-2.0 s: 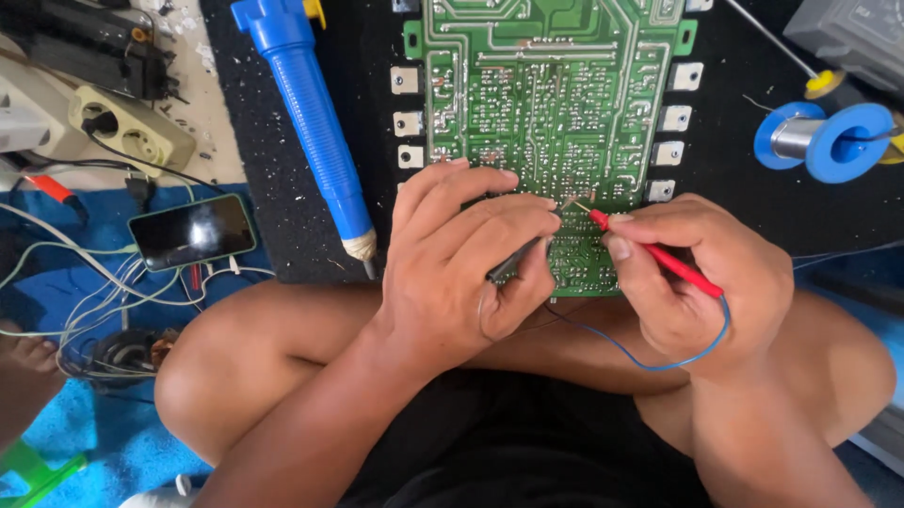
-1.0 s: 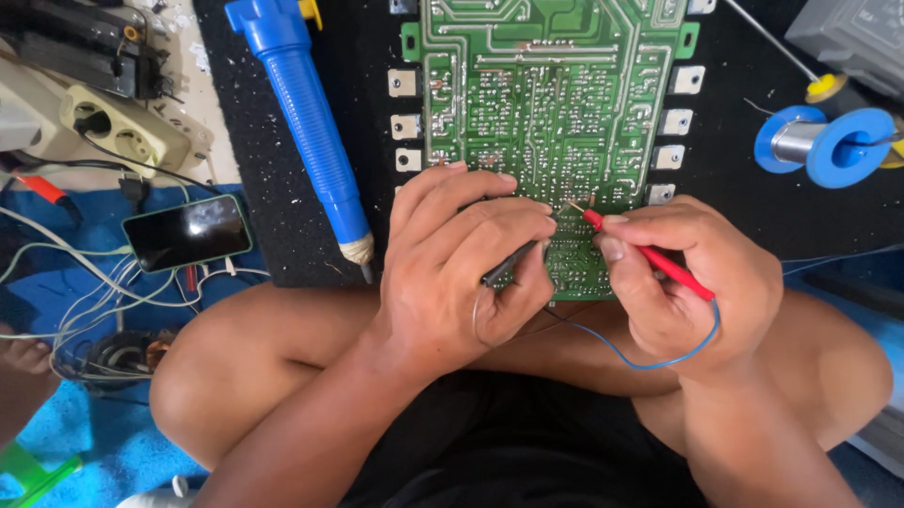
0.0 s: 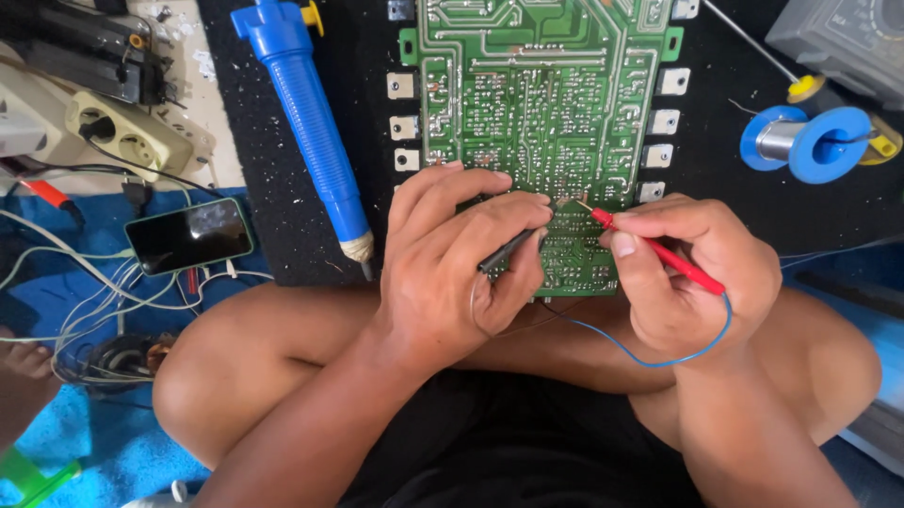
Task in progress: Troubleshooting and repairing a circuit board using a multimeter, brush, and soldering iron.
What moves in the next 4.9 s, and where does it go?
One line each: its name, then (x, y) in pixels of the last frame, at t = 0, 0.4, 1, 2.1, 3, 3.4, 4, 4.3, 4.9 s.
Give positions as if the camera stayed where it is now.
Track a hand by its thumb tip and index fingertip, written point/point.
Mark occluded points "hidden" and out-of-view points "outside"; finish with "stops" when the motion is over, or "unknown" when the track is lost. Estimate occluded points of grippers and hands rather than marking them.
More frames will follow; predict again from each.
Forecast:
red multimeter probe: (657, 251) (645, 251) (639, 251) (663, 249) (657, 246) (659, 244) (695, 337) (620, 434) (509, 372)
black multimeter probe: (507, 248) (511, 248) (510, 246) (506, 246) (506, 245) (507, 243) (501, 303) (533, 394) hidden
left hand: (526, 229)/(537, 210) (530, 230)/(540, 210) (533, 230)/(548, 210) (528, 234)/(542, 212) (531, 238)/(545, 216) (530, 241)/(547, 211) (526, 289)/(530, 284) (580, 386)/(565, 385) outside
right hand: (621, 241)/(632, 230) (607, 239)/(615, 229) (605, 246)/(614, 234) (634, 233)/(640, 227) (624, 230)/(635, 223) (625, 230)/(634, 222) (664, 281)/(662, 277) (575, 366)/(579, 361) (512, 383)/(492, 363)

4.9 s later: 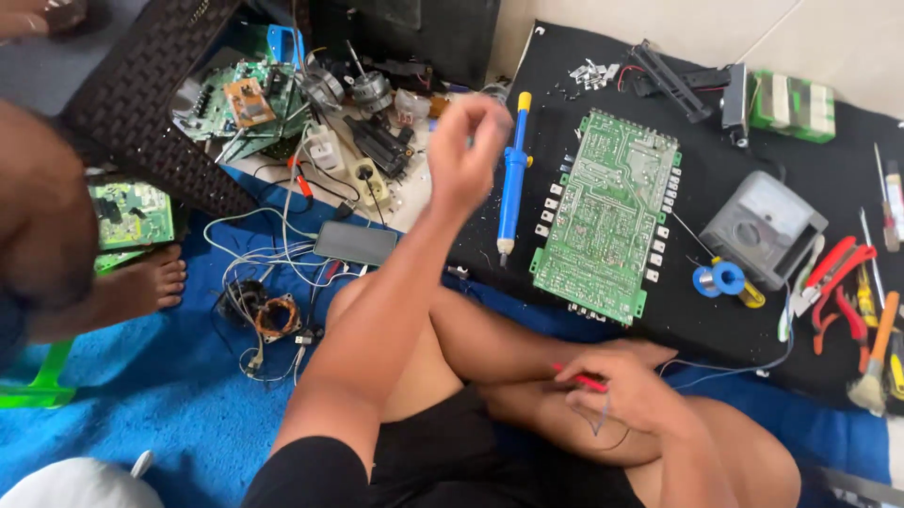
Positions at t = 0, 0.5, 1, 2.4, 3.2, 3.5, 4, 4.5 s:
red multimeter probe: (582, 378) (541, 389) (528, 369) (550, 382) stops
light blue soldering iron: hidden (484, 132) (467, 106) (835, 300) (895, 313) (885, 310) (799, 300) (737, 300)
blue spool of solder wire: (718, 279) (718, 279) (718, 279) (718, 279) (738, 240) (740, 247) (674, 295) (650, 314)
left hand: (497, 123)/(501, 120) (481, 151)/(463, 148) (457, 132)/(455, 144) (571, 311)/(586, 305) (733, 278)/(763, 242) (744, 262)/(762, 247) (680, 288)/(705, 266) (650, 312)/(678, 290)
right hand: (575, 401)/(564, 382) (565, 373)/(543, 366) (556, 361)/(534, 355) (781, 291)/(808, 292) (901, 337)/outside (887, 329)/outside (736, 326)/(784, 318) (686, 326)/(735, 315)

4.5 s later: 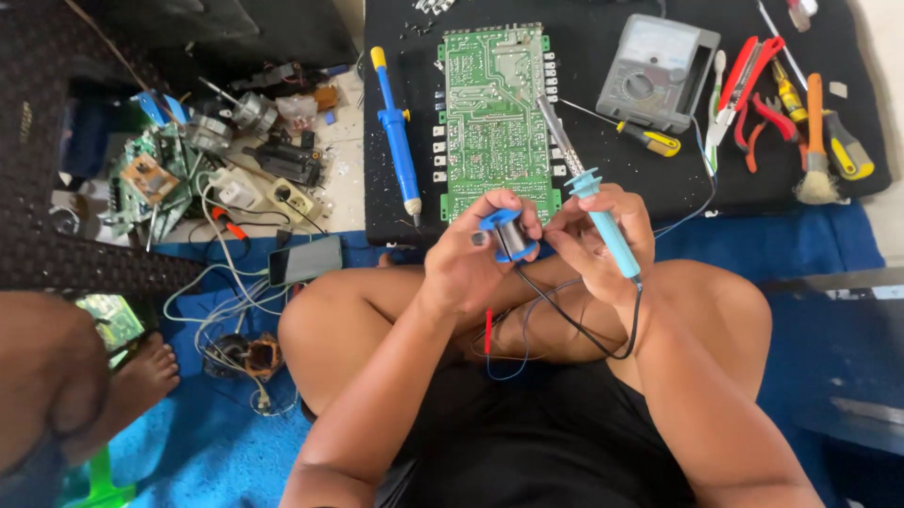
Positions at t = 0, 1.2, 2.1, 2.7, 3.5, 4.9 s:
light blue soldering iron: (585, 186) (608, 222) (656, 192) (608, 211) (590, 222) (587, 224)
blue spool of solder wire: (510, 237) (491, 221) (446, 207) (466, 193) (470, 195) (471, 198)
left hand: (489, 239)/(515, 203) (499, 245)/(489, 207) (467, 212)/(444, 174) (478, 206)/(466, 158) (479, 199)/(475, 160) (479, 203)/(477, 164)
right hand: (552, 233)/(586, 202) (555, 239)/(570, 207) (680, 210)/(689, 180) (620, 226)/(632, 210) (598, 226)/(614, 220) (598, 229)/(608, 222)

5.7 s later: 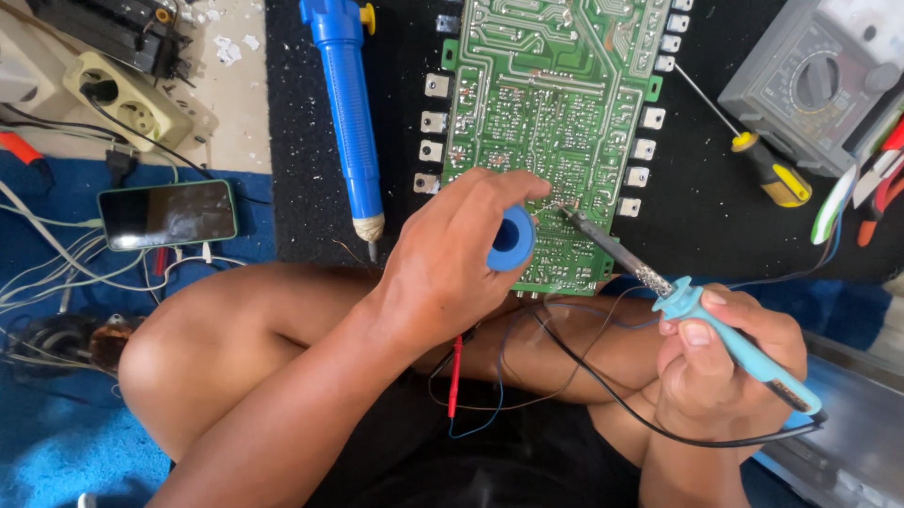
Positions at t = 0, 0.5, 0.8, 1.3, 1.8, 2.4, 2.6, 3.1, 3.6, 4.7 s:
left hand: (521, 232)/(538, 181) (521, 236)/(542, 182) (522, 234)/(543, 182) (522, 234)/(542, 183) (523, 239)/(550, 187) stops

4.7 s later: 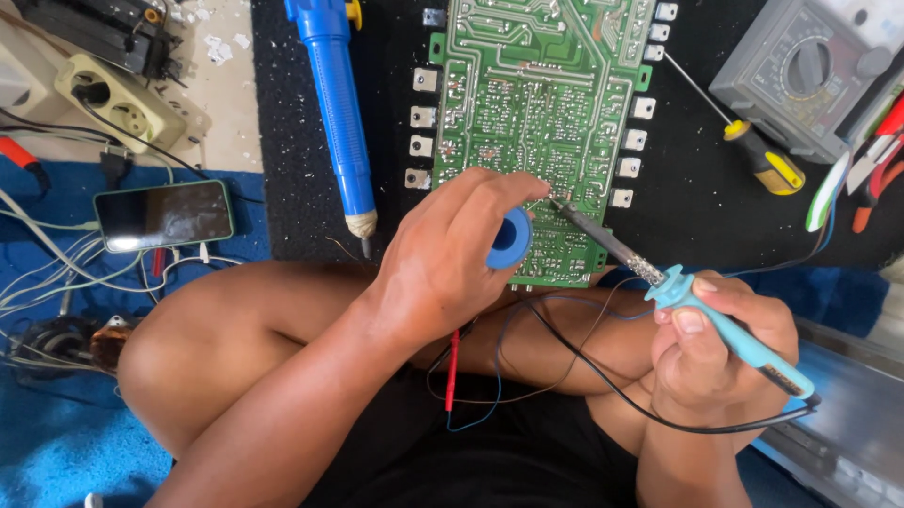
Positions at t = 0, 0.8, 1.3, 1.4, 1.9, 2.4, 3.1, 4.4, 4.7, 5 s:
light blue soldering iron: (671, 288) (689, 296) (687, 292) (691, 292) (719, 297) (669, 304) (636, 376) (893, 501) (788, 341) (744, 278)
blue spool of solder wire: (504, 237) (505, 237) (509, 239) (510, 239) (509, 238) (535, 336) (504, 348) (351, 193) (370, 199) (427, 225)
left hand: (517, 229)/(539, 180) (515, 230)/(541, 182) (521, 234)/(546, 182) (520, 232)/(546, 183) (520, 241)/(546, 185) (557, 345)/(586, 297) (532, 355)/(545, 313) (389, 211)/(297, 151) (416, 229)/(352, 149) (474, 225)/(425, 147)
right hand: (696, 320)/(715, 306) (713, 327)/(731, 313) (717, 321)/(730, 307) (721, 321)/(735, 308) (754, 333)/(769, 312) (599, 331)/(647, 324) (606, 383)/(614, 398) outside/(900, 503) (803, 361)/(799, 351) (763, 313)/(782, 299)

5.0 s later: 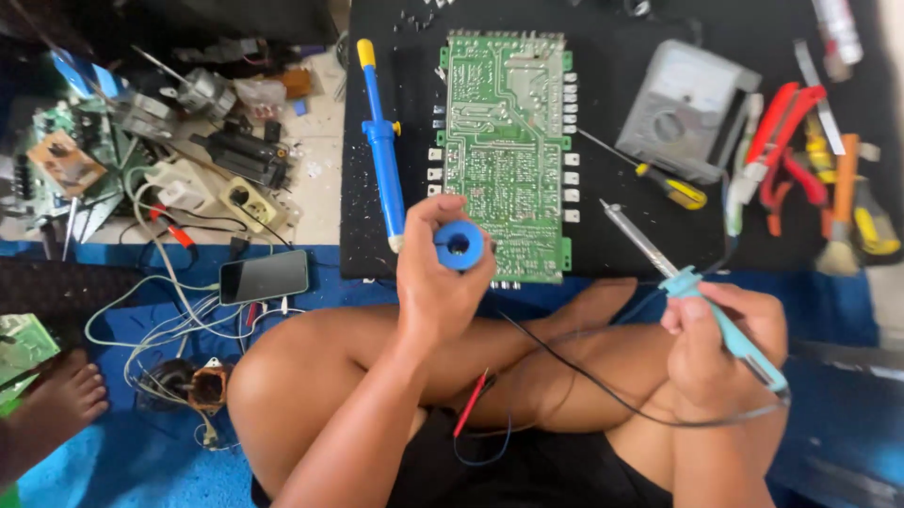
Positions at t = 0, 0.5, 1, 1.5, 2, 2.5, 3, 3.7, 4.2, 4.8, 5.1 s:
light blue soldering iron: (681, 285) (670, 289) (670, 274) (685, 278) (676, 253) (655, 264) (650, 266) (644, 264) stops
blue spool of solder wire: (458, 246) (461, 223) (465, 223) (477, 226) (483, 220) (494, 224) stops
left hand: (485, 247)/(455, 201) (482, 231)/(460, 188) (483, 236)/(465, 191) (489, 246)/(474, 194) (495, 238)/(480, 188) (507, 241)/(493, 192) stops
right hand: (700, 308)/(710, 297) (692, 305)/(703, 294) (697, 291)/(706, 280) (713, 294)/(722, 282) (706, 267)/(714, 257) (684, 277)/(690, 267) (679, 278)/(683, 268) (673, 276)/(678, 265) stops

